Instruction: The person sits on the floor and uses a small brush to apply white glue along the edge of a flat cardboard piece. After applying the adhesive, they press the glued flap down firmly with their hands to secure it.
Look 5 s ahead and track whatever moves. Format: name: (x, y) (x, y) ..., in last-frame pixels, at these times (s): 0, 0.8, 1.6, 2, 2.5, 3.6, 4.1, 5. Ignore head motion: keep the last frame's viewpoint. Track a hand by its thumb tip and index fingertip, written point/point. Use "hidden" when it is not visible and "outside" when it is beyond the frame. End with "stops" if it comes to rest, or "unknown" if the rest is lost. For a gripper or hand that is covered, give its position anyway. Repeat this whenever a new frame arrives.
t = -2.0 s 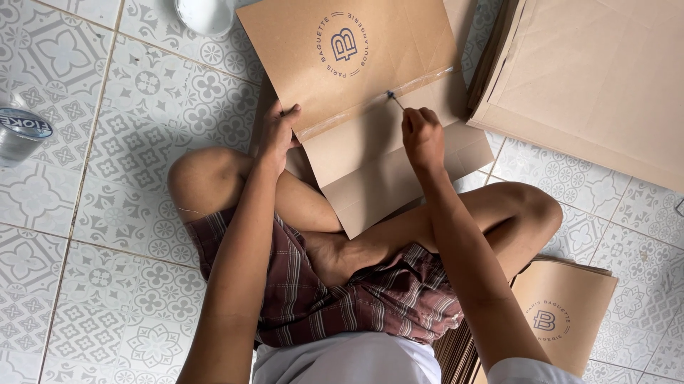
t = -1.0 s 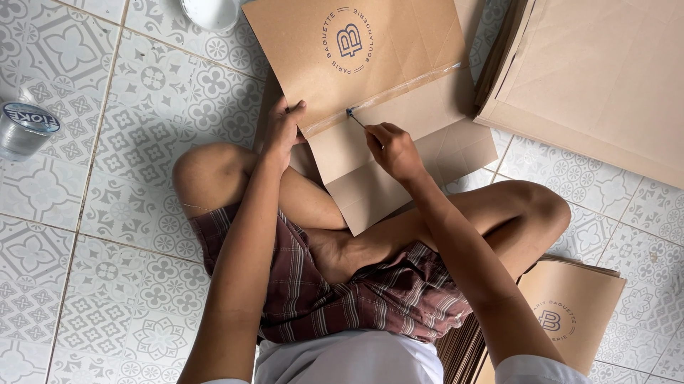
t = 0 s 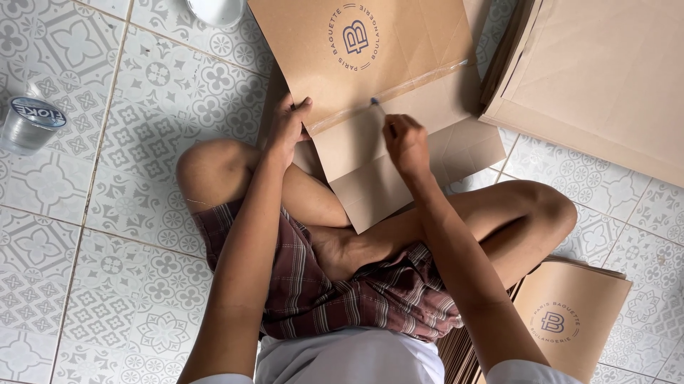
small blue-tipped glue brush: (384, 115) (415, 100) (430, 96) (390, 112) (387, 110) (359, 124) (356, 126) (336, 137)
right hand: (389, 124)/(384, 124) (425, 107)/(418, 107) (435, 102)/(430, 103) (400, 119)/(394, 120) (394, 115)/(390, 118) (366, 129)/(362, 129) (359, 130)/(355, 133) (342, 138)/(340, 140)

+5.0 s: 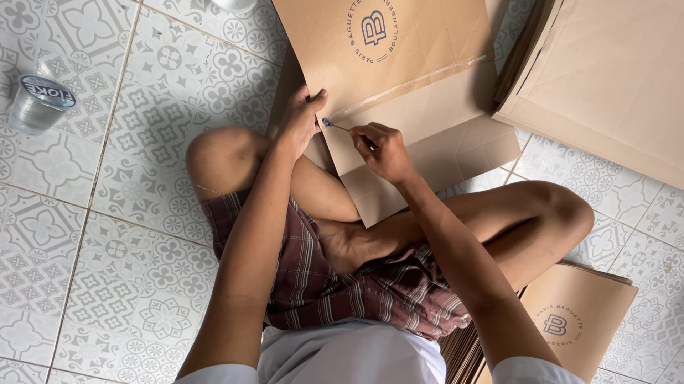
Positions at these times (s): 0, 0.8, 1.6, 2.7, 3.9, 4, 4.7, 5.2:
brown paper bag sheet with logo: (400, 82) (400, 83) (399, 85) (386, 86) (360, 93) stops
small blue-tipped glue brush: (347, 130) (357, 128) (346, 131) (413, 97) (445, 97) (459, 93) (442, 100) (437, 101)
left hand: (325, 91)/(322, 84) (328, 87)/(324, 78) (325, 93)/(322, 85) (313, 85)/(309, 74) (279, 79)/(279, 68) (279, 80)/(278, 68) (281, 81)/(281, 69) (277, 85)/(277, 71)
right hand: (354, 132)/(352, 133) (362, 135)/(361, 131) (351, 135)/(349, 133) (422, 99)/(418, 102) (449, 101)/(448, 103) (464, 97)/(461, 99) (444, 103)/(443, 104) (442, 107)/(438, 110)

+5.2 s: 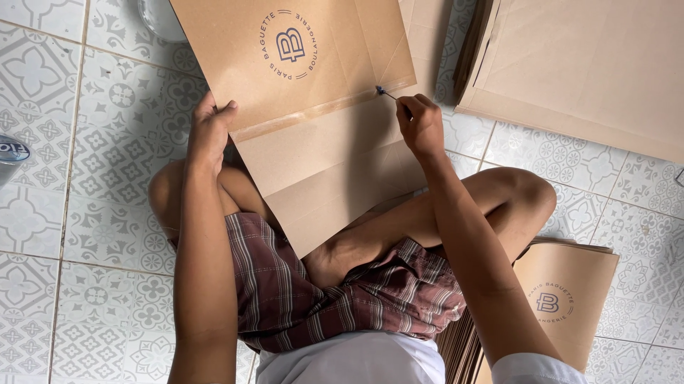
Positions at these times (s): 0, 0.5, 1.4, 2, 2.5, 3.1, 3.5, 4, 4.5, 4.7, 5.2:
small blue-tipped glue brush: (395, 99) (416, 93) (397, 101) (424, 90) (414, 98) (387, 103) (396, 95) (372, 105) (350, 115) (368, 106) (399, 98)
left hand: (234, 104)/(233, 90) (231, 108)/(230, 95) (230, 110)/(229, 98) (232, 108)/(230, 95) (231, 110)/(228, 95) (234, 109)/(234, 99) (238, 107)/(238, 96) (242, 106)/(241, 94) (244, 106)/(245, 96) (245, 104)/(245, 94) (240, 110)/(240, 103)
right hand: (401, 104)/(398, 107) (420, 97)/(416, 99) (400, 108)/(399, 108) (428, 95)/(425, 96) (420, 105)/(416, 106) (393, 109)/(388, 113) (402, 103)/(397, 105) (378, 111)/(379, 118) (358, 121)/(356, 125) (375, 112)/(372, 113) (403, 103)/(400, 104)

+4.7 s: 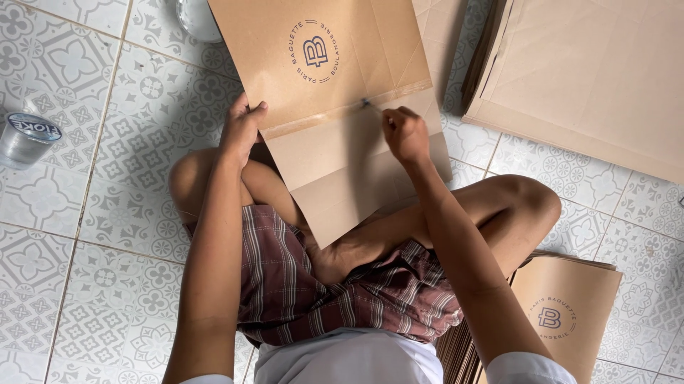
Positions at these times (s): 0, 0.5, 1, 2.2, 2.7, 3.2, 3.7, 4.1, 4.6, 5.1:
small blue-tipped glue brush: (381, 111) (410, 105) (430, 98) (426, 100) (433, 98) (420, 102) (432, 95) (420, 99) (427, 99) (432, 96)
right hand: (387, 117)/(384, 118) (414, 110)/(411, 111) (436, 103)/(432, 104) (430, 106)/(429, 106) (438, 104)/(436, 103) (422, 106)/(421, 103) (437, 100)/(435, 98) (422, 105)/(420, 103) (427, 103)/(426, 101) (436, 101)/(433, 99)

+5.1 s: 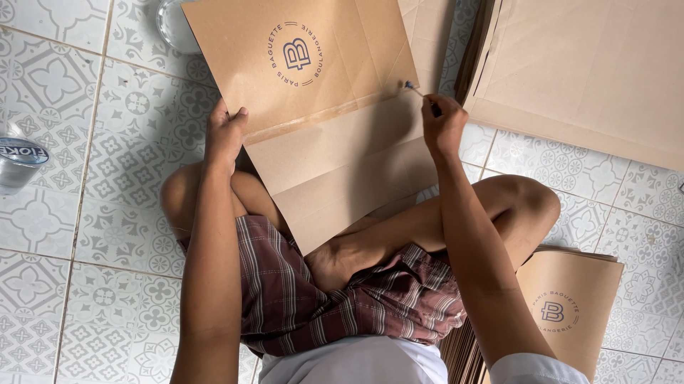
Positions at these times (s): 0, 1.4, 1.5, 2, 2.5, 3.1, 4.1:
brown paper bag sheet with logo: (324, 108) (328, 104) (329, 103) (343, 97) (348, 99) stops
small blue-tipped glue brush: (423, 96) (374, 113) (382, 106) (372, 108) (320, 134) (362, 118) (389, 105)
left hand: (243, 107)/(242, 95) (245, 109)/(242, 98) (246, 106)/(241, 94) (274, 106)/(261, 93) (275, 112)/(270, 108) (276, 114)/(273, 113) (276, 114)/(272, 113)
right hand: (427, 100)/(424, 98) (381, 119)/(376, 118) (388, 109)/(384, 109) (380, 114)/(378, 112) (328, 138)/(324, 141) (370, 125)/(366, 127) (397, 114)/(392, 123)

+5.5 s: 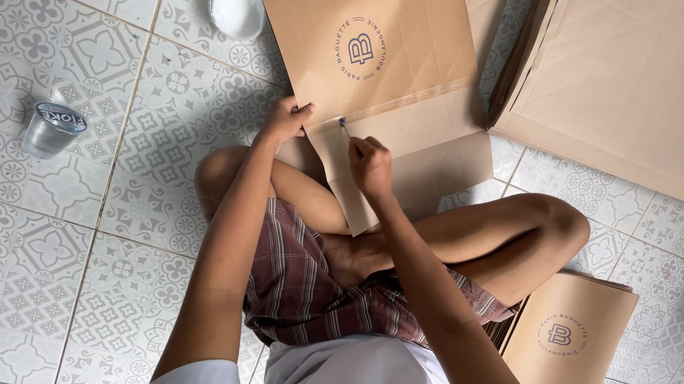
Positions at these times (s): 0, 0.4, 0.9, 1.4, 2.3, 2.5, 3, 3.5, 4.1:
small blue-tipped glue brush: (348, 135) (334, 139) (346, 133) (444, 104) (460, 102) (475, 99) (480, 92) (472, 94) (473, 92)
right hand: (356, 144)/(352, 148) (336, 143)/(334, 142) (349, 139)/(348, 140) (451, 111)/(446, 117) (464, 108)/(461, 110) (478, 105)/(473, 106) (483, 99)/(479, 100) (475, 101)/(472, 102) (477, 101)/(472, 107)

